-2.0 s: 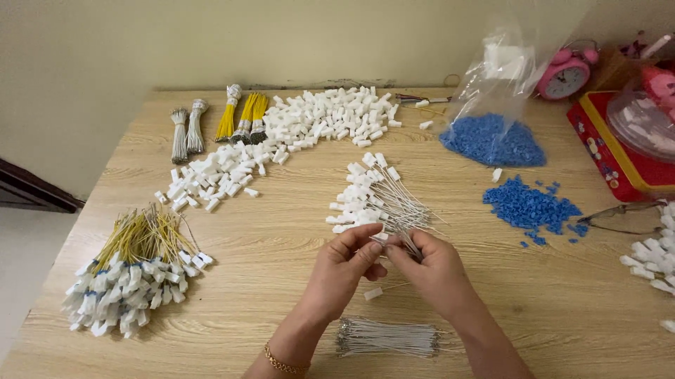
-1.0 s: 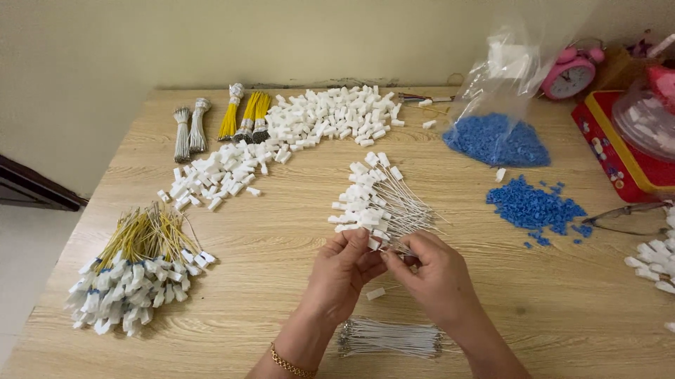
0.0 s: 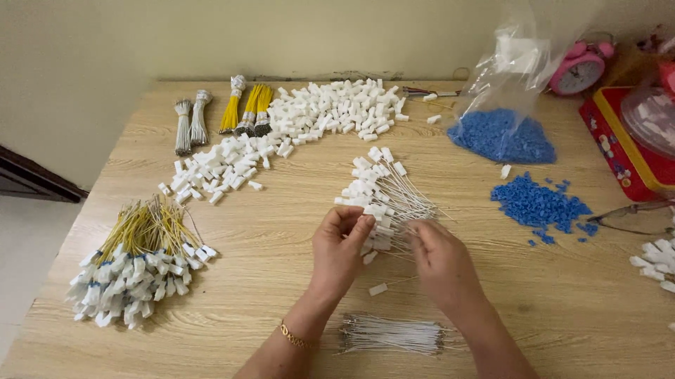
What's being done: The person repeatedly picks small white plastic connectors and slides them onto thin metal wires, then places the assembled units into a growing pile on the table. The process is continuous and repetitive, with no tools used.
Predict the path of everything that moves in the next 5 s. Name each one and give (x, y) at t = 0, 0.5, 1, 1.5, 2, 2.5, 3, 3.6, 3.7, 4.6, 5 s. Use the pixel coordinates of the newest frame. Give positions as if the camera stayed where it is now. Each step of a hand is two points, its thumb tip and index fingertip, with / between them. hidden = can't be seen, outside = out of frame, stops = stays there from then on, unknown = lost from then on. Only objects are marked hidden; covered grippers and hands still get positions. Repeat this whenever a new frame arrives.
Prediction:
bunch of thin white wires: (413, 234) (382, 259) (407, 238) (411, 242) (412, 249) (413, 249) (408, 247) (415, 229) (414, 226) (416, 251) (419, 249)
white plastic connector: (255, 185) (255, 185) (305, 209) (369, 240) (372, 238) (376, 241) (377, 239) hidden hidden hidden hidden
left hand: (369, 220)/(365, 215) (290, 192)/(290, 184) (262, 195)/(260, 191) (370, 243)/(374, 234) (364, 234)/(369, 225) (365, 238)/(370, 230) (374, 240)/(375, 233) (279, 171)/(264, 170) (276, 170)/(260, 172) (377, 240)/(383, 241) (382, 242)/(388, 244)
right hand: (408, 237)/(402, 229) (371, 266)/(378, 268) (396, 244)/(395, 243) (398, 250)/(396, 252) (397, 258)/(403, 249) (395, 254)/(395, 246) (396, 252)/(402, 249) (406, 235)/(405, 226) (408, 235)/(406, 226) (400, 256)/(402, 257) (400, 252)/(396, 245)

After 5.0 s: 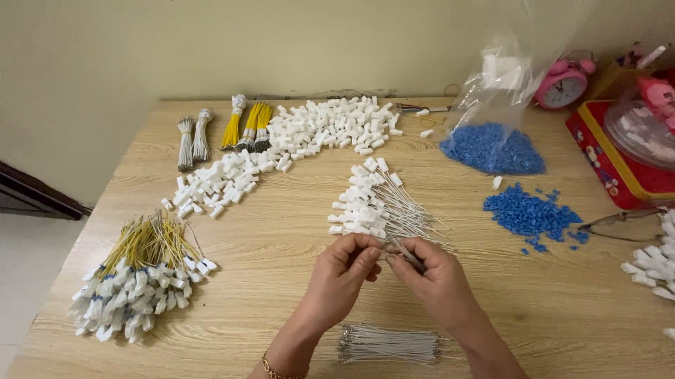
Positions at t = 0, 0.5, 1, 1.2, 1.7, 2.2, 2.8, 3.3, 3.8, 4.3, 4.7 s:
bunch of thin white wires: (411, 257) (415, 255) (406, 259) (408, 258) (402, 257) (398, 245) (406, 247) (412, 258) (413, 255) (414, 254) (406, 257)
white plastic connector: hidden hidden hidden hidden hidden hidden (307, 188) (310, 199) (341, 223) (362, 240) (366, 246)
left hand: (375, 250)/(381, 252) (367, 252)/(374, 242) (372, 254)/(381, 245) (367, 252)/(375, 244) (374, 253)/(379, 248) (345, 208)/(339, 190) (302, 208)/(305, 189) (317, 202)/(304, 199) (346, 233)/(351, 214) (355, 238)/(364, 228) (361, 239)/(369, 231)

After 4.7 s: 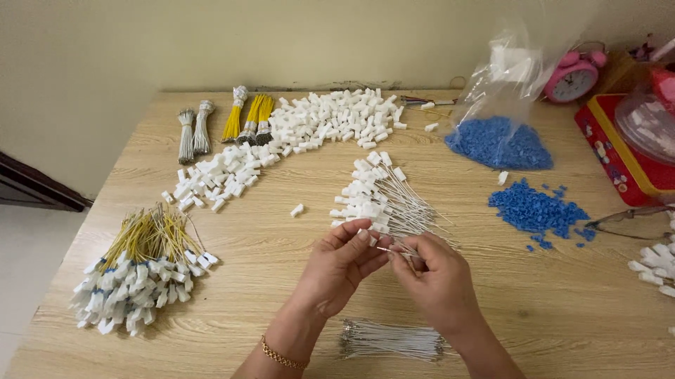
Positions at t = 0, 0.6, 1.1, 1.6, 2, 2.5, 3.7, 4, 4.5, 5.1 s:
bunch of thin white wires: (408, 251) (402, 248) (405, 249) (406, 233) (409, 248) (410, 247) (408, 247) (404, 252) (402, 253) (405, 229)
white plastic connector: (297, 210) (297, 210) (297, 210) hidden hidden hidden (376, 240) (380, 242) (371, 243) hidden
left hand: (363, 232)/(371, 224) (371, 239)/(374, 232) (378, 238)/(378, 234) (303, 211)/(298, 199) (336, 228)/(346, 217) (377, 240)/(383, 244) (365, 231)/(370, 228) (373, 235)/(375, 233) (367, 234)/(369, 236) (224, 165)/(181, 149)
right hand: (391, 257)/(399, 245) (390, 257)/(391, 246) (392, 254)/(395, 247) (397, 235)/(394, 228) (392, 251)/(390, 249) (395, 253)/(391, 249) (394, 250)/(398, 246) (389, 251)/(394, 250) (389, 251)/(394, 250) (399, 235)/(397, 229)

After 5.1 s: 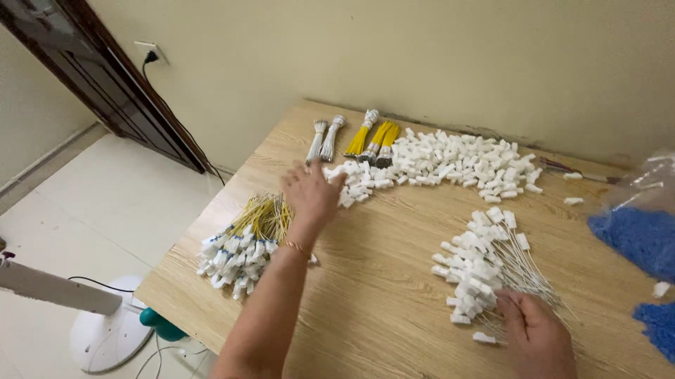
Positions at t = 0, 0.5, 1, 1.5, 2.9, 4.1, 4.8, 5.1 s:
bunch of thin white wires: (512, 300) (512, 299) (541, 314) (536, 337) (517, 337) (514, 345) (510, 343) (501, 319)
left hand: (349, 175)/(318, 151) (368, 184)/(338, 172) (353, 210)/(339, 205) (343, 231)/(335, 213) (464, 315)/(472, 297) (466, 310)/(472, 296) (474, 313)/(476, 304) (443, 278)/(436, 261)
right hand: (503, 303)/(501, 296) (508, 302)/(504, 292) (531, 323)/(536, 306) (517, 330)/(522, 319) (495, 335)/(496, 328) (498, 345)/(504, 336) (497, 341)/(502, 337) (493, 318)/(493, 316)

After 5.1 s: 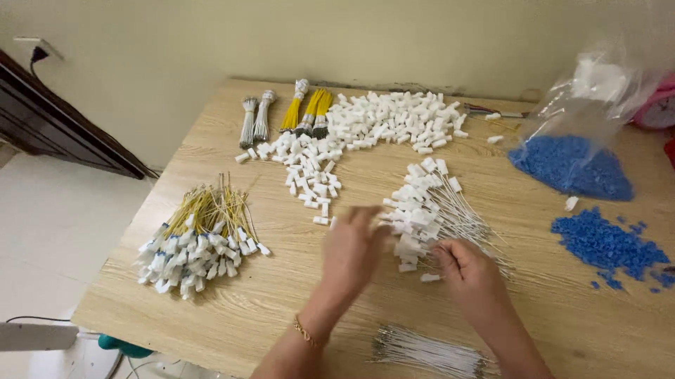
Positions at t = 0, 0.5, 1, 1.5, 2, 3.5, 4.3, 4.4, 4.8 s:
bunch of thin white wires: (443, 252) (460, 260) (456, 263) (460, 263) (457, 265) (446, 252) (452, 261) stops
white plastic connector: (333, 223) (375, 239) (427, 258) (417, 244) (419, 244) hidden hidden hidden hidden
white plastic connector: (321, 220) (321, 220) (321, 220) (321, 220) (321, 220) hidden (407, 231) (415, 239) (425, 245)
left hand: (386, 227)/(377, 213) (367, 230)/(371, 218) (423, 250)/(428, 251) (406, 235)/(416, 229) (406, 238)/(418, 231) (334, 216)/(319, 201) (401, 235)/(406, 226) (406, 236)/(409, 230) (411, 236)/(416, 240)
right hand: (435, 252)/(437, 251) (446, 257)/(447, 254) (439, 263)/(437, 255) (445, 263)/(442, 255) (441, 266)/(443, 259) (440, 255)/(436, 244) (441, 264)/(437, 257) stops

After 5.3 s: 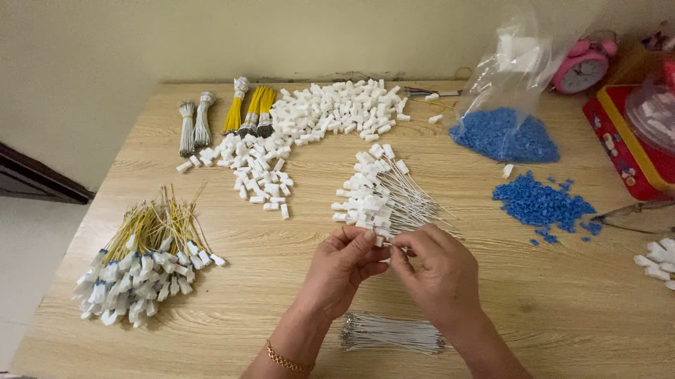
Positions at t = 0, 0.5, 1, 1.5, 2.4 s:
dark-framed eyeglasses: (634, 216) (634, 216) (634, 216) (636, 203) (418, 333)
white plastic connector: (378, 240) (377, 235) (373, 217) hidden hidden
left hand: (364, 232)/(369, 234) (354, 229)/(362, 229) (364, 221)/(360, 217) (364, 234)/(351, 216) (365, 332)/(386, 314)
right hand: (394, 251)/(396, 241) (389, 243)/(396, 240) (424, 228)/(425, 215) (663, 190)/outside (443, 349)/(431, 321)

